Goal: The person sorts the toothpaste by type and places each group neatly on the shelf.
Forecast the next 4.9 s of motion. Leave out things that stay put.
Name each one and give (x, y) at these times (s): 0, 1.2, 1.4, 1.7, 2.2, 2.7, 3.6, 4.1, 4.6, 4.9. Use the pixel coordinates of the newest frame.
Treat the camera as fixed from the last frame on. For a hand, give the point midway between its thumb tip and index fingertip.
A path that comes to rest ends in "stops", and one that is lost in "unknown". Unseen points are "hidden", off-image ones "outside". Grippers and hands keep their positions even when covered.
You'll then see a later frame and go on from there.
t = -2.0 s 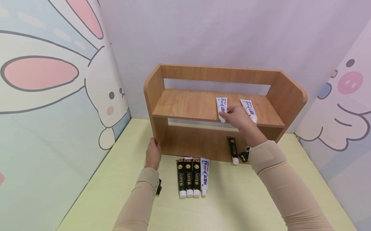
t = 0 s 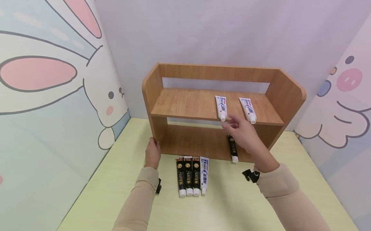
right hand: (227, 119) (220, 140) (219, 142) (217, 146) (216, 153) (215, 159) (212, 168) (212, 173) (211, 177) (210, 180)

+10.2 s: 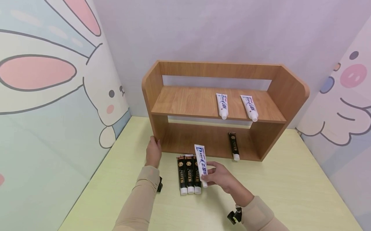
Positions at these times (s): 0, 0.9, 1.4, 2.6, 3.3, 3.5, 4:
white toothpaste tube: (202, 165) (198, 158) (196, 154) (197, 139) (197, 128) (197, 127) (197, 120)
right hand: (203, 173) (200, 167) (199, 163) (200, 149) (200, 137) (199, 135) (199, 128)

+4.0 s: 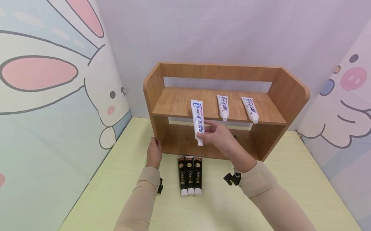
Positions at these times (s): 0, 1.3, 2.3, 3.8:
white toothpaste tube: (198, 121) (199, 107) (197, 104) (196, 105)
right hand: (200, 129) (200, 113) (197, 108) (196, 108)

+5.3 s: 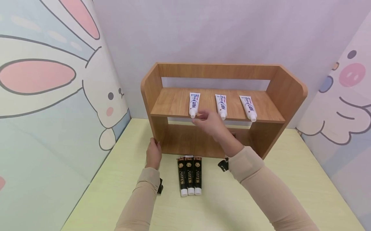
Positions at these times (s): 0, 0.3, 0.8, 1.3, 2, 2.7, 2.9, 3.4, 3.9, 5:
right hand: (195, 116) (195, 120) (195, 128) (195, 134) (196, 142) (198, 150) (198, 153) (198, 163) (198, 173) (197, 184)

